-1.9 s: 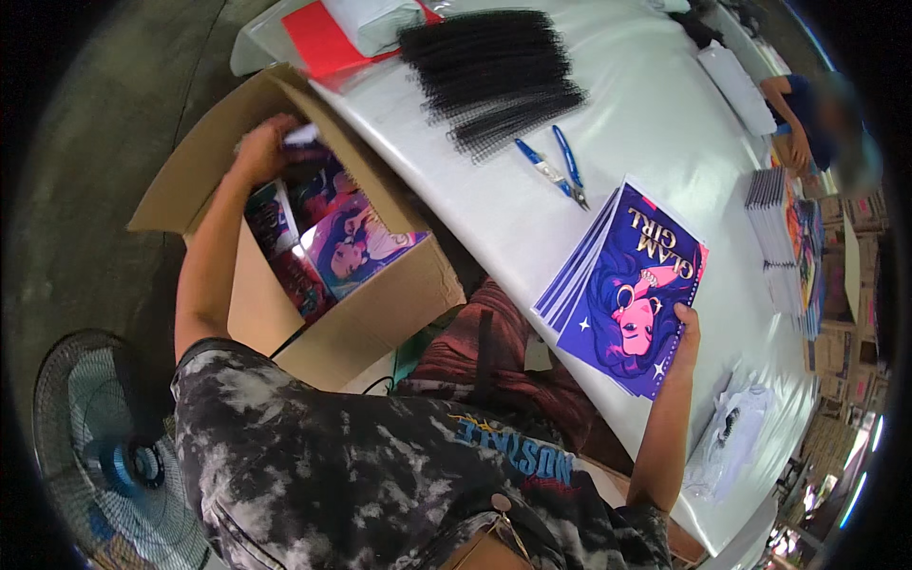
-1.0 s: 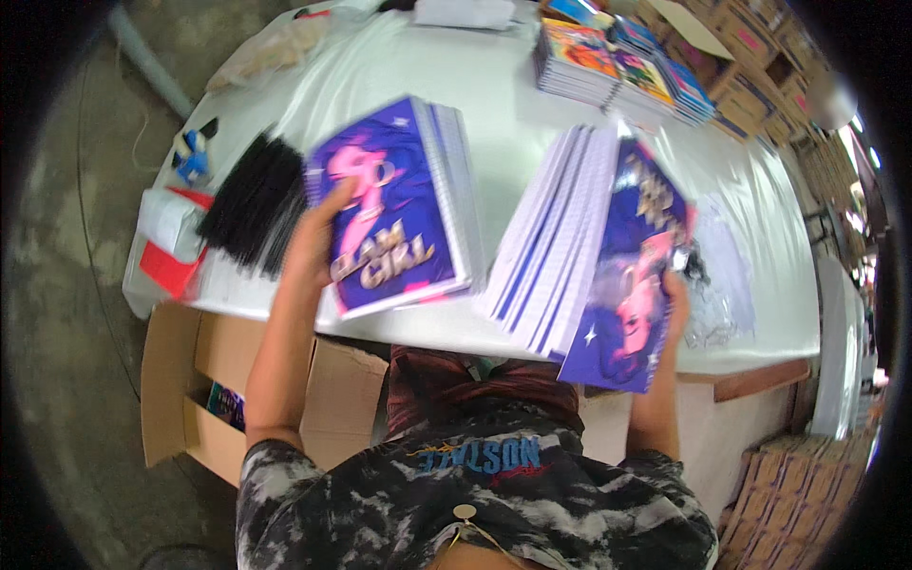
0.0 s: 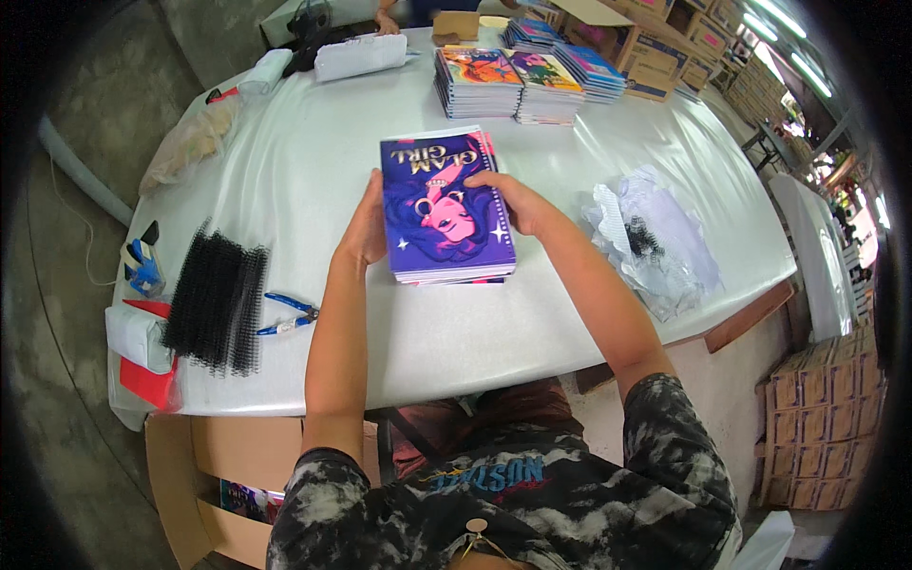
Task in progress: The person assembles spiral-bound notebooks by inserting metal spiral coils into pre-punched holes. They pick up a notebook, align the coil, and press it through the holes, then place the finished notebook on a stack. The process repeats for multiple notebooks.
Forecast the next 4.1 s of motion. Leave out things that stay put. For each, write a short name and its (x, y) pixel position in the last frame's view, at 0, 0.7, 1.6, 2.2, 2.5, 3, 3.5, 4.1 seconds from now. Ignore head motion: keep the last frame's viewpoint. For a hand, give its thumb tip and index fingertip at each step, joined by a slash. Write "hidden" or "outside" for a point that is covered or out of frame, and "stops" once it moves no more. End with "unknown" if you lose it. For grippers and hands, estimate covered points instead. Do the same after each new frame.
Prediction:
left hand: (374, 168)/(420, 177) (409, 191)/(425, 192) (417, 193)/(430, 192) (419, 193)/(400, 195) (425, 194)/(397, 194) (420, 199)/(401, 188) (402, 194)/(403, 191) (412, 198)/(393, 198)
right hand: (466, 181)/(461, 192) outside outside (489, 318)/(538, 284) (490, 266)/(551, 225) (493, 259)/(515, 239) stops

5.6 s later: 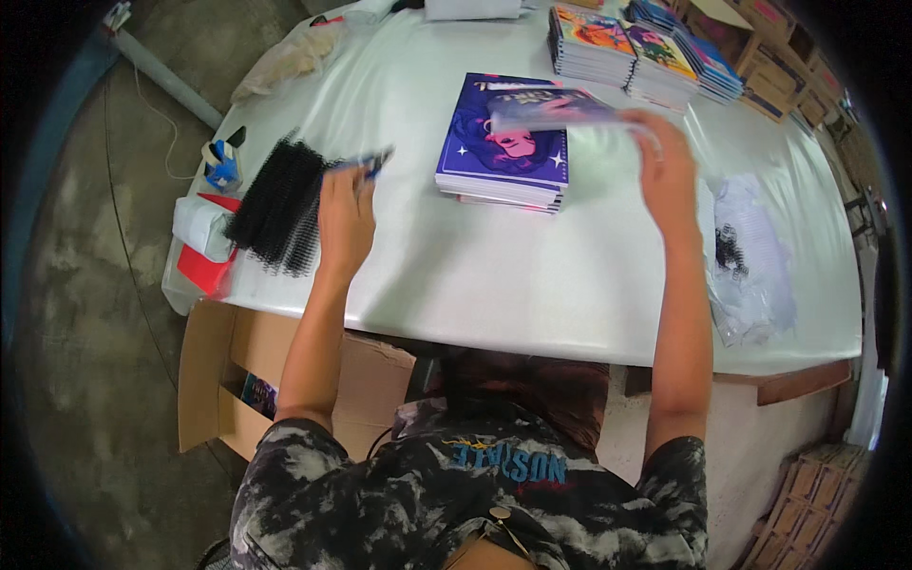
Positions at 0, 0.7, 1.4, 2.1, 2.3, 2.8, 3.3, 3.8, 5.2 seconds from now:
blue-handled pliers: (365, 165) (467, 126) stops
Glam Girl notebook with blue back cover: (556, 110) (531, 264) (505, 259) (519, 254) (520, 250) (518, 247) (529, 251) (543, 249) (535, 254)
black spiral coil: hidden hidden hidden hidden hidden (324, 214) (338, 208) (455, 200) (415, 299)
left hand: (380, 181)/(376, 165) (473, 262)/(474, 250) (338, 219)/(323, 213) (312, 249)/(297, 246) (308, 243)/(297, 244) (318, 240)/(304, 239) (317, 210)/(328, 194) (451, 203)/(452, 209) (464, 234)/(473, 235)
right hand: (645, 133)/(639, 111) (586, 282)/(601, 262) (555, 275)/(549, 247) (569, 272)/(562, 246) (569, 270)/(564, 242) (565, 269)/(565, 241) (579, 278)/(580, 251) (594, 272)/(594, 246) (580, 275)/(582, 251)

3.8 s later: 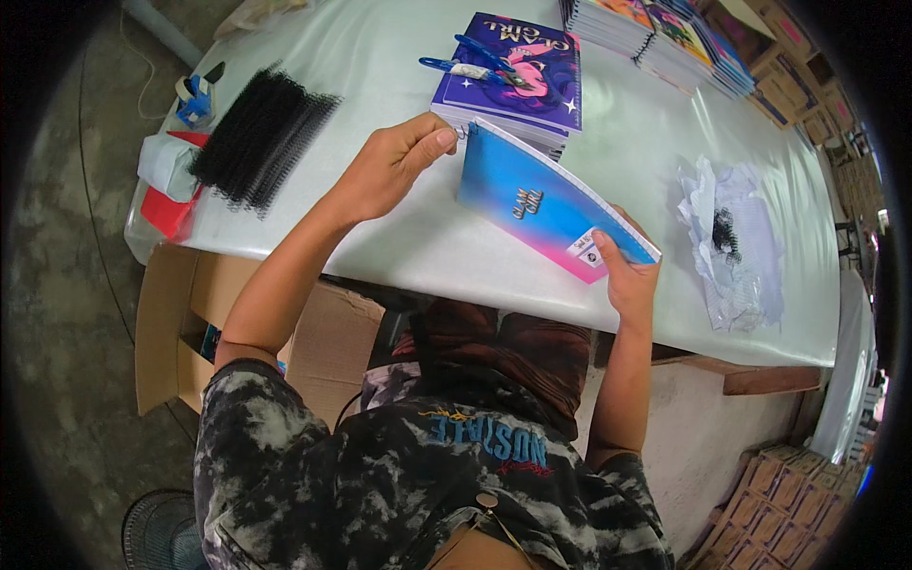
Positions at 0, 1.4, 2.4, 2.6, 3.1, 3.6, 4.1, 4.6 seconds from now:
Glam Girl notebook with blue back cover: (544, 202) (535, 206) (532, 208) (531, 212) (529, 218) (527, 227) (521, 230) (502, 241)
black spiral coil: (453, 134) (395, 244) (433, 150) (428, 146) (362, 214) (396, 148) (416, 153) (418, 174)
left hand: (449, 135)/(448, 145) (458, 175)/(467, 180) (428, 141)/(423, 162) (426, 128)/(420, 167) (428, 126)/(419, 169) (438, 171)/(441, 149) (417, 170)/(432, 142) (418, 174)/(424, 153)
right hand: (598, 233)/(600, 206) (582, 235)/(586, 210) (581, 237)/(585, 210) (578, 245)/(578, 218) (577, 250)/(574, 224) (577, 258)/(575, 232) (563, 256)/(562, 229) (545, 269)/(541, 239)

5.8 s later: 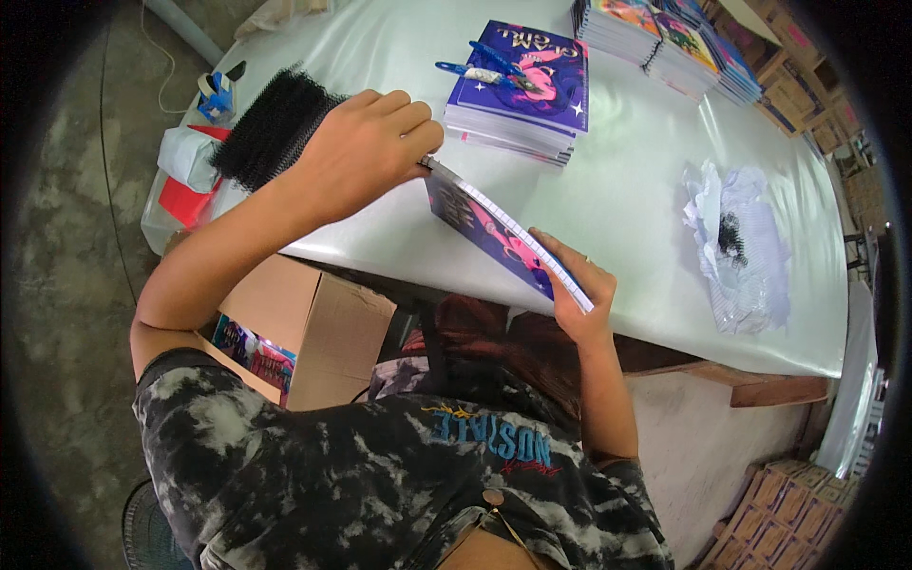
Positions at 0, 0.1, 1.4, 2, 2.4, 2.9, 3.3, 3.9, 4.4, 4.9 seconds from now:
Glam Girl notebook with blue back cover: (502, 231) (499, 233) (499, 247) (525, 238) (524, 255) (516, 254) (521, 245) (487, 249) (524, 248) (541, 261)
black spiral coil: (425, 164) (422, 165) (375, 154) (393, 119) (399, 163) (387, 155) (399, 105) (385, 173) (456, 180) (452, 156)
left hand: (417, 168)/(434, 143) (417, 173)/(433, 146) (463, 311)/(442, 205) (510, 132)/(484, 131) (463, 299)/(447, 206) (476, 289)/(452, 185) (502, 141)/(468, 153) (470, 306)/(464, 210) (496, 332)/(509, 232) (521, 357)/(557, 280)
right hand: (547, 268)/(540, 236) (548, 269)/(539, 237) (544, 280)/(549, 244) (569, 245)/(565, 223) (564, 270)/(556, 246) (552, 275)/(545, 253) (554, 266)/(551, 236) (539, 289)/(532, 263) (553, 291)/(561, 253) (565, 289)/(573, 253)

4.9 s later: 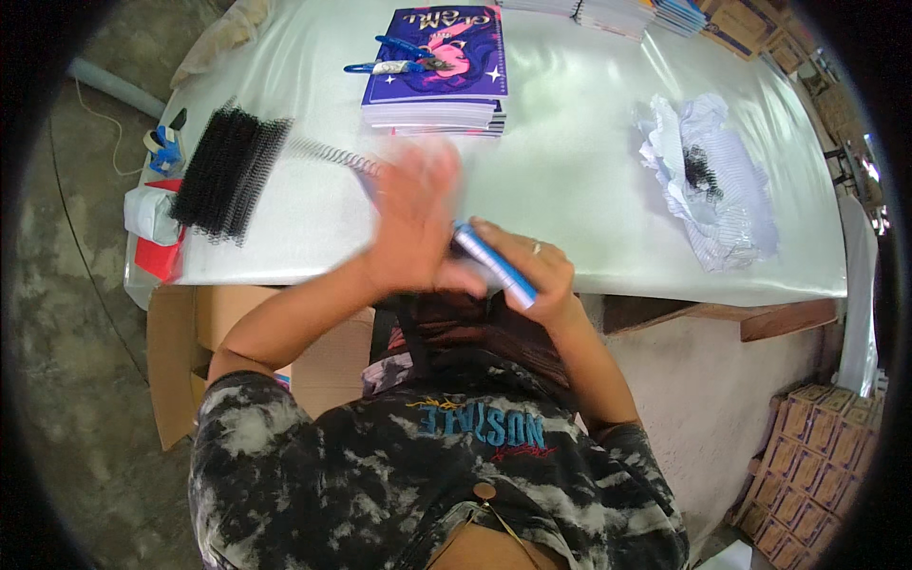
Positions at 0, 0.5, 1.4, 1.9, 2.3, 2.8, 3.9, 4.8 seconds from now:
Glam Girl notebook with blue back cover: (462, 242) (475, 250) (453, 205) (443, 194) (470, 201) (546, 274) (549, 283) (560, 282)
black spiral coil: (365, 165) (379, 186) (403, 166) (424, 159) (453, 174) (586, 230) (561, 223) (605, 253)
left hand: (474, 336)/(487, 256) (469, 306)/(452, 212) (486, 324)/(499, 260) (490, 305)/(480, 224) (530, 316)/(512, 208) (535, 206)/(532, 199) (545, 229)/(552, 217) (516, 223)/(516, 213)
right hand: (493, 264)/(490, 228) (488, 271)/(483, 233) (486, 255)/(487, 215) (490, 253)/(489, 213) (499, 255)/(512, 213) (561, 226)/(556, 202) (562, 238)/(568, 231) (532, 242)/(550, 229)

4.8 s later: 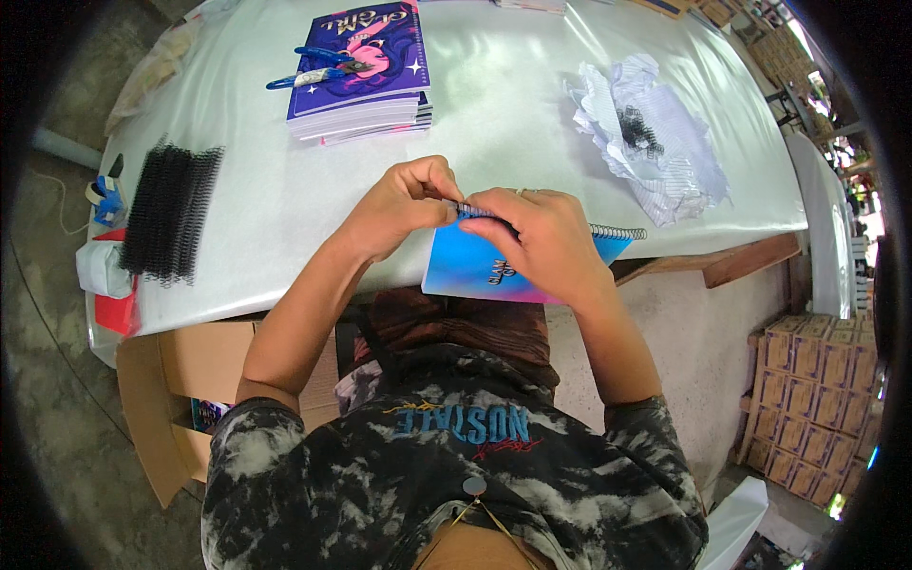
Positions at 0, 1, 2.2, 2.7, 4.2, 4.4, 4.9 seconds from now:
Glam Girl notebook with blue back cover: (506, 264) (520, 167) (499, 165) stops
black spiral coil: (549, 225) (523, 121) (506, 125) stops
Glam Girl notebook with blue back cover: hidden (369, 47) (408, 211) (407, 194) (409, 198) (409, 196) (413, 190)
black spiral coil: hidden hidden hidden hidden hidden (201, 203) (173, 177)
left hand: (452, 212)/(450, 202) (358, 100)/(365, 80) (354, 231)/(357, 208) (307, 211)/(308, 189) (204, 238)/(193, 245) (178, 230)/(171, 232) (162, 203)/(167, 181)
right hand: (470, 228)/(488, 212) (455, 157)/(484, 112) (456, 220)/(451, 178) (469, 196)/(460, 165) (467, 204)/(456, 174) (466, 203)/(457, 172) (470, 199)/(463, 168)

